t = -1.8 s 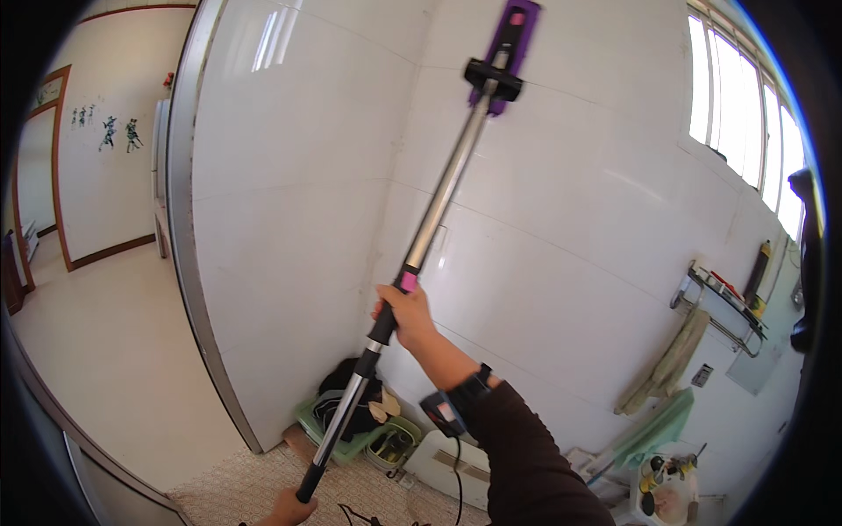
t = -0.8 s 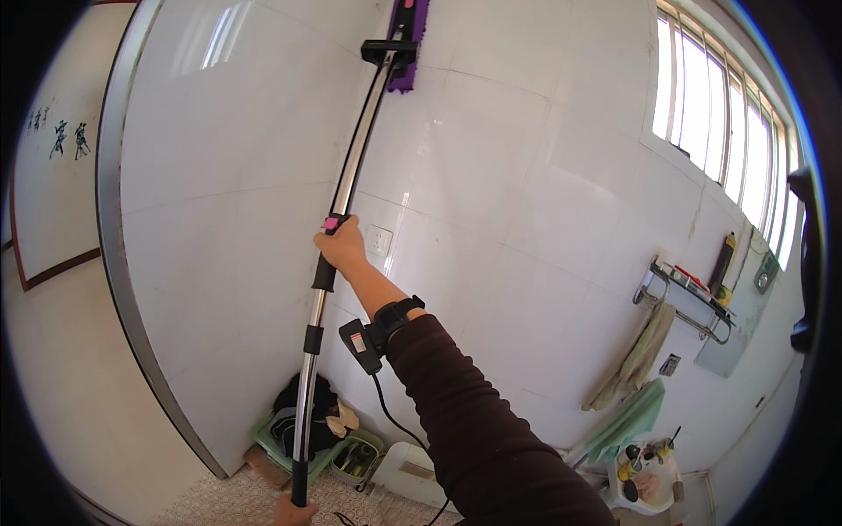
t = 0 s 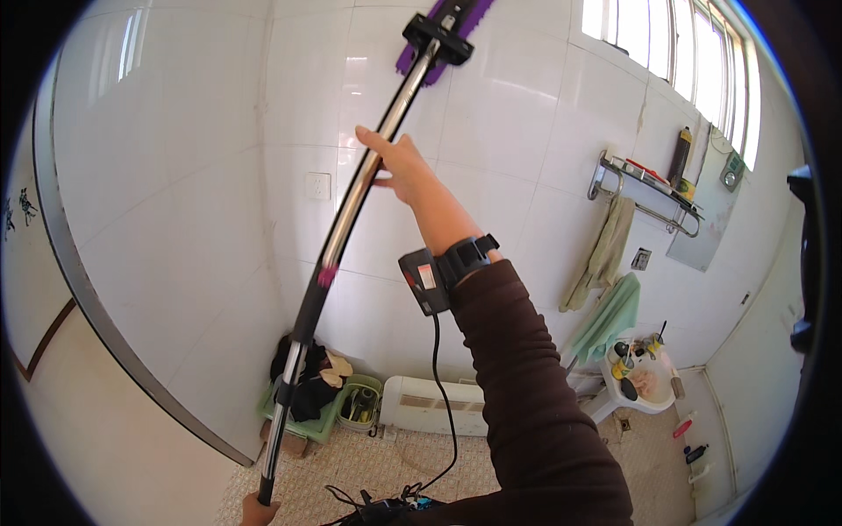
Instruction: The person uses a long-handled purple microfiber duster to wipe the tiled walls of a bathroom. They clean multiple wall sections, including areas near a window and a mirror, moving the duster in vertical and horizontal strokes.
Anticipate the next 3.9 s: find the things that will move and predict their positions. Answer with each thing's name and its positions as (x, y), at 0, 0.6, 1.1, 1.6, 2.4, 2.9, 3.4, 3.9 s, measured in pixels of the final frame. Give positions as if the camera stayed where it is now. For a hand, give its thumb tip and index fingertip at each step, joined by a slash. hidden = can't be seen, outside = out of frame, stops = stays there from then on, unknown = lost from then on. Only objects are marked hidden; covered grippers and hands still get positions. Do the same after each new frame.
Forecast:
long-handled purple flat mop: (341, 234) (351, 244) (347, 318) (367, 229) (367, 319) (384, 383) (375, 405) (337, 346)
left hand: (279, 504)/(266, 506) (219, 485)/(209, 483) (175, 518)/(172, 517) (219, 462)/(209, 460) (143, 486)/(140, 489) (136, 494)/(129, 497) (142, 515)/(138, 518) (154, 518)/(150, 520)
right hand: (354, 138)/(388, 147) (354, 210)/(395, 200) (323, 320)/(359, 314) (408, 146)/(436, 153) (386, 281)/(399, 284) (400, 361)/(406, 370) (384, 391)/(387, 403) (340, 314)/(345, 327)

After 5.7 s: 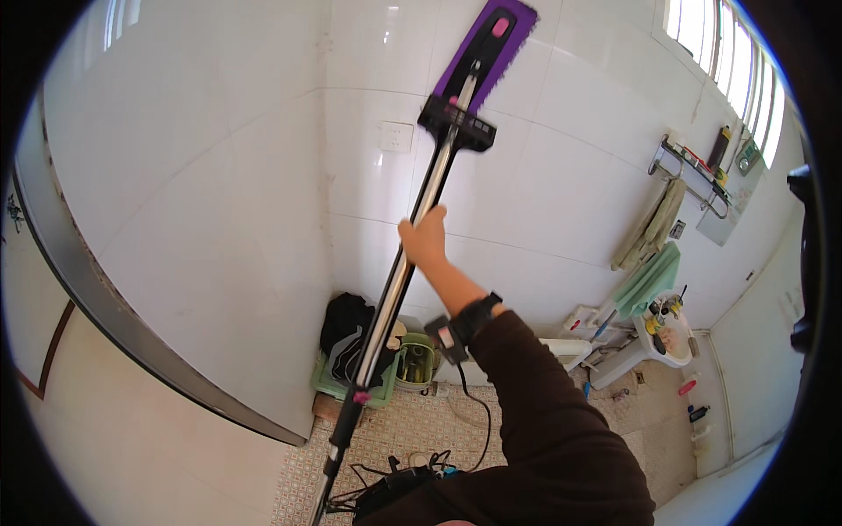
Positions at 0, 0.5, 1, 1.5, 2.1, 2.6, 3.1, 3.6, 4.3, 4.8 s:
long-handled purple flat mop: (405, 263) (386, 349) (407, 331) (429, 275) (440, 240) (330, 96) (318, 92) outside hidden hidden
left hand: (309, 520)/(303, 520) outside outside outside (316, 509)/(308, 507) (308, 420)/(299, 438) (359, 479)/(343, 476) (322, 428)/(295, 413) unknown
right hand: (403, 221)/(426, 216) (380, 330)/(403, 321) (400, 311)/(428, 298) (441, 226)/(472, 213) (439, 195)/(474, 185) (302, 126)/(345, 95) (299, 120)/(328, 95) outside unknown

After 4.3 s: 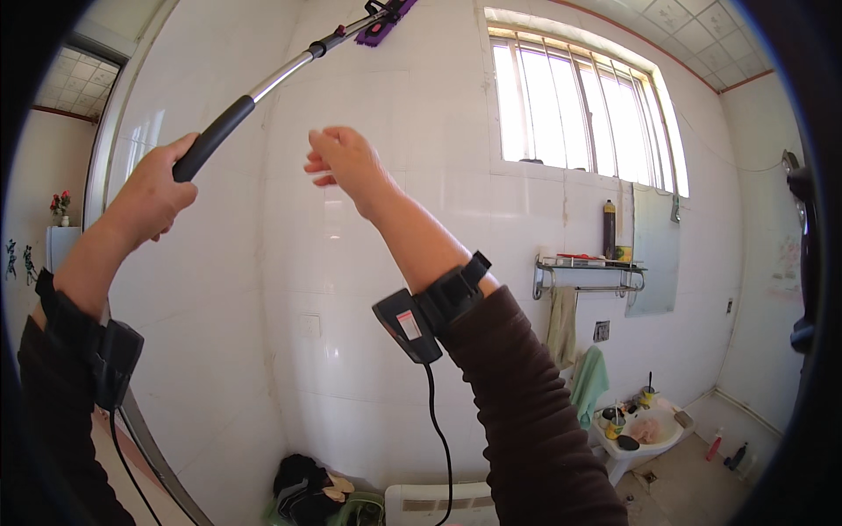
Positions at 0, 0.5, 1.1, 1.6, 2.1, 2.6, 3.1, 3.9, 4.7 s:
long-handled purple flat mop: (322, 45) (432, 30) (468, 12) (493, 21) (490, 59) (482, 122) (482, 74) (531, 72) (449, 53)
left hand: (183, 193)/(201, 137) (260, 134)/(285, 81) (304, 10)/outside (337, 33)/(378, 3) (281, 170)/(325, 102) (358, 346)/(337, 288) (358, 242)/(371, 189) (466, 114)/(480, 89) (350, 112)/(372, 73)
right hand: (314, 133)/(320, 141) (327, 46)/(322, 59) (449, 122)/(450, 107) (490, 186)/(486, 181) (455, 119)/(443, 133) (404, 164)/(421, 159) (410, 90)/(409, 96) (477, 70)/(481, 65) (376, 39)/(376, 46)

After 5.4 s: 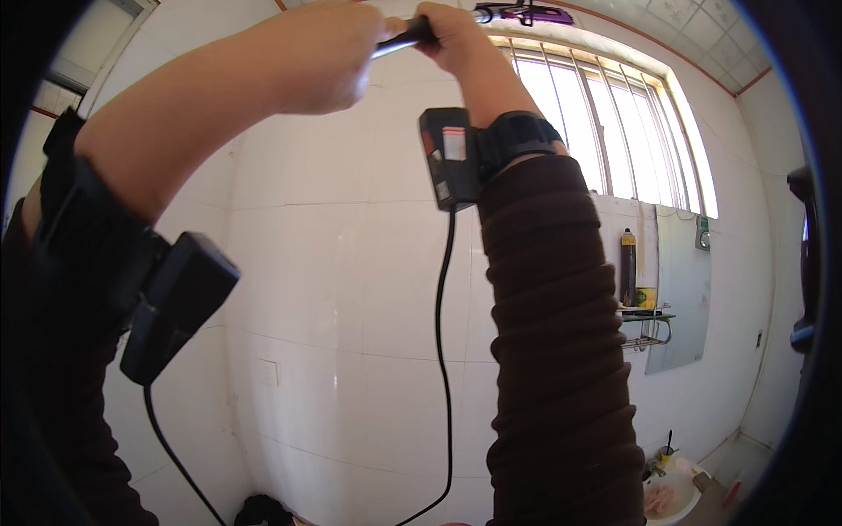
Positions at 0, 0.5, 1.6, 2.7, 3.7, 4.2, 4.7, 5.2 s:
long-handled purple flat mop: (483, 13) (504, 23) (606, 42) (626, 77) (593, 62) (460, 87) (598, 89) (690, 141)
left hand: (335, 60)/(392, 20) (343, 86)/(402, 34) (530, 101)/(565, 66) (588, 170)/(602, 114) (502, 131)/(529, 94) (363, 228)/(402, 154) (553, 220)/(564, 163) (675, 235)/(673, 203)
right hand: (414, 39)/(416, 32) (418, 22)/(418, 26) (522, 46)/(529, 45) (546, 76)/(548, 80) (510, 65)/(513, 68) (391, 111)/(398, 114) (532, 111)/(531, 114) (642, 143)/(638, 146)

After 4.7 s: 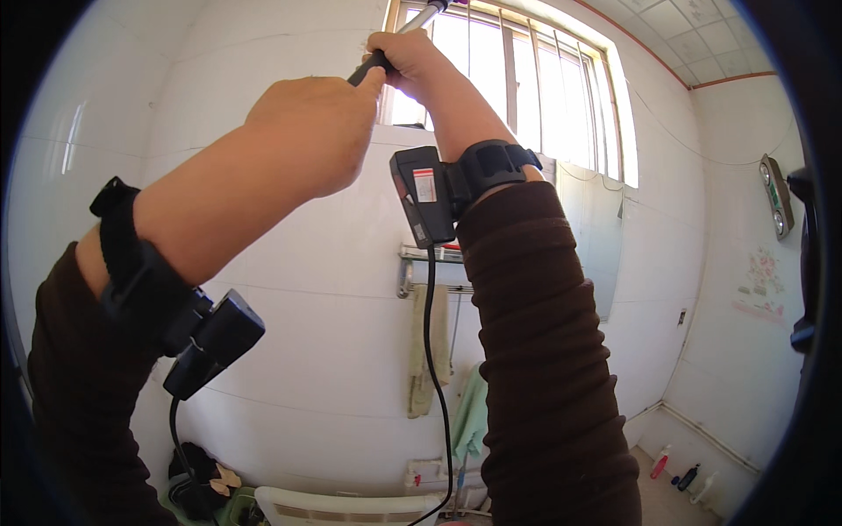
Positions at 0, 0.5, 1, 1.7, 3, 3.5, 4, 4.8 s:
long-handled purple flat mop: (428, 12) (571, 75) (607, 74) (662, 126) (654, 141) (584, 117) (640, 122) (576, 114)
left hand: (327, 135)/(356, 81) (525, 165)/(529, 133) (566, 179)/(573, 129) (630, 213)/(643, 166) (635, 192)/(636, 164) (600, 164)/(605, 128) (616, 164)/(624, 137) (578, 146)/(593, 121)
right hand: (367, 42)/(369, 46) (512, 77)/(509, 81) (538, 82)/(537, 84) (609, 122)/(608, 123) (614, 117)/(611, 119) (568, 89)/(561, 92) (602, 102)/(604, 102) (575, 85)/(565, 89)

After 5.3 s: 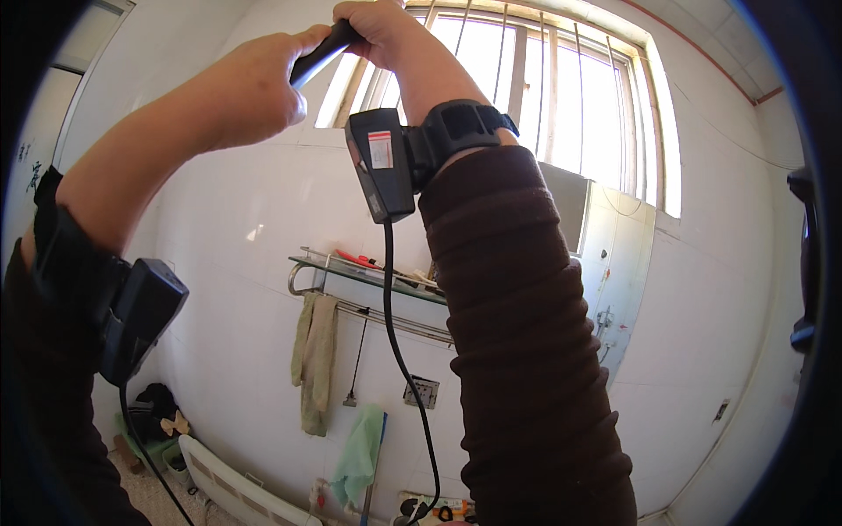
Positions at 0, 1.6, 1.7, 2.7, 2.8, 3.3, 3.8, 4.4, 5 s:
long-handled purple flat mop: (329, 46) (537, 4) (550, 9) (725, 123) (712, 111) (580, 19) outside outside outside
left hand: (283, 101)/(318, 36) (431, 119)/(451, 49) (455, 124)/(473, 52) (640, 217)/(663, 150) (615, 218)/(641, 144) (402, 206)/(421, 98) (334, 122)/(334, 68) (294, 65)/(328, 15) (237, 43)/(243, 44)
right hand: (336, 9)/(337, 27) (449, 21)/(454, 29) (462, 25)/(467, 33) (645, 103)/(643, 107) (623, 97)/(631, 101) (435, 62)/(504, 60) (448, 124)/(486, 81) (501, 194)/(511, 149) (583, 267)/(592, 227)

